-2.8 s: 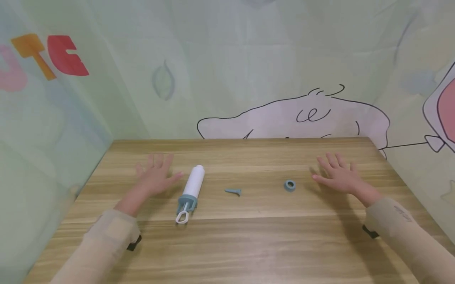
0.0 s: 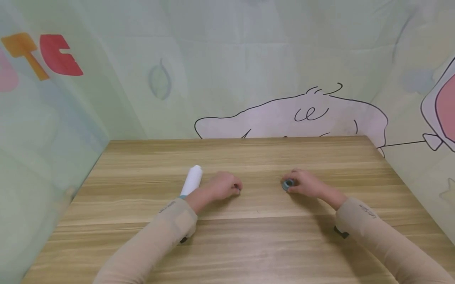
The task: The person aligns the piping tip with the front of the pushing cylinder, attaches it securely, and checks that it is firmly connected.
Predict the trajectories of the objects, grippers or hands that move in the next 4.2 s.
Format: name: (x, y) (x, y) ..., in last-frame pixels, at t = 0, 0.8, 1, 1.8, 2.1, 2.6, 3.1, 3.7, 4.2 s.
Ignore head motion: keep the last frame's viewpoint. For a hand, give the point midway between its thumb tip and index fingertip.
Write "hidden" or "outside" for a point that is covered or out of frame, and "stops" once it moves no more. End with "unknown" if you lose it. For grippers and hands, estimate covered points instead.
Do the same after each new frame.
slender teal piping tip: (237, 189) (238, 184) (239, 181) (246, 178) (248, 179) (257, 183) (257, 186) stops
teal screw-on coupler ring: (287, 185) (276, 179) (272, 179) (258, 179) (255, 180) (252, 182) (250, 185) stops
left hand: (232, 191) (228, 178) (226, 177) (232, 177) (235, 179) (241, 183) (241, 186) (240, 190) (231, 188)
right hand: (275, 184) (266, 177) (262, 178) (248, 180) (245, 181) (244, 182) (240, 185) (238, 189) (242, 187)

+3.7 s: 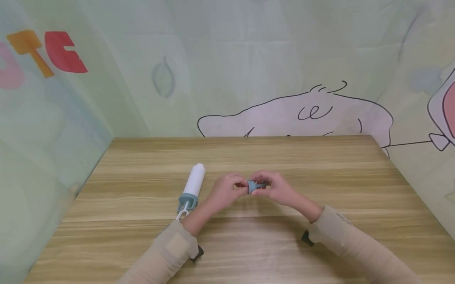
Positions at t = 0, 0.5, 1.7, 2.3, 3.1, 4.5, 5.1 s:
white piping syringe cylinder with plunger: (192, 188) (192, 188) (192, 187) (193, 187) (204, 189) (215, 195) (214, 195)
slender teal piping tip: (259, 186) (261, 185) (266, 182) (266, 182) (263, 176) (255, 184) (254, 184)
teal screw-on coupler ring: (252, 187) (254, 186) (259, 183) (259, 183) (256, 177) (247, 187) (246, 187)
left hand: (242, 189) (234, 186) (193, 171) (193, 172) (209, 179) (223, 191) (223, 191)
right hand: (241, 187) (244, 186) (249, 184) (249, 183) (247, 177) (238, 188) (237, 188)

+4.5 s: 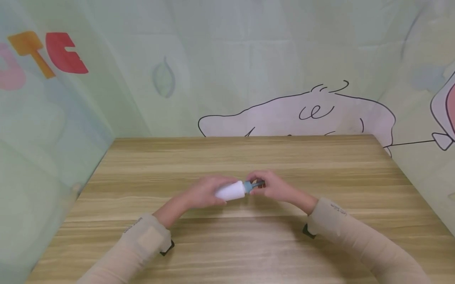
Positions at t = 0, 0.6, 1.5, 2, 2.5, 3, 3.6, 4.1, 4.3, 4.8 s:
right hand: (238, 188) (238, 188) (238, 186) (238, 182) (238, 177) (241, 185) (239, 182) (241, 178) (240, 184) (238, 181)

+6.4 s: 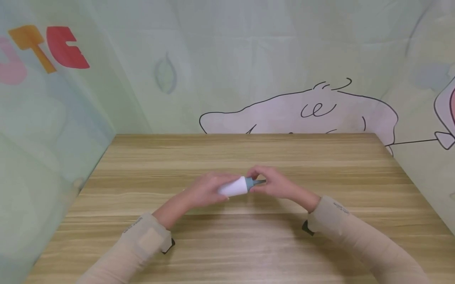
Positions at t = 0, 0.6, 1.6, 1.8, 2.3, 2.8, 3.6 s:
white piping syringe cylinder with plunger: (218, 190) (218, 193) (221, 176) (222, 173) stops
slender teal piping tip: (258, 182) (257, 186) (257, 175) (257, 172) stops
teal screw-on coupler ring: (250, 183) (249, 187) (249, 175) (250, 172) stops
left hand: (226, 187) (226, 191) (225, 176) (226, 174) stops
right hand: (239, 185) (238, 189) (239, 176) (240, 173) stops

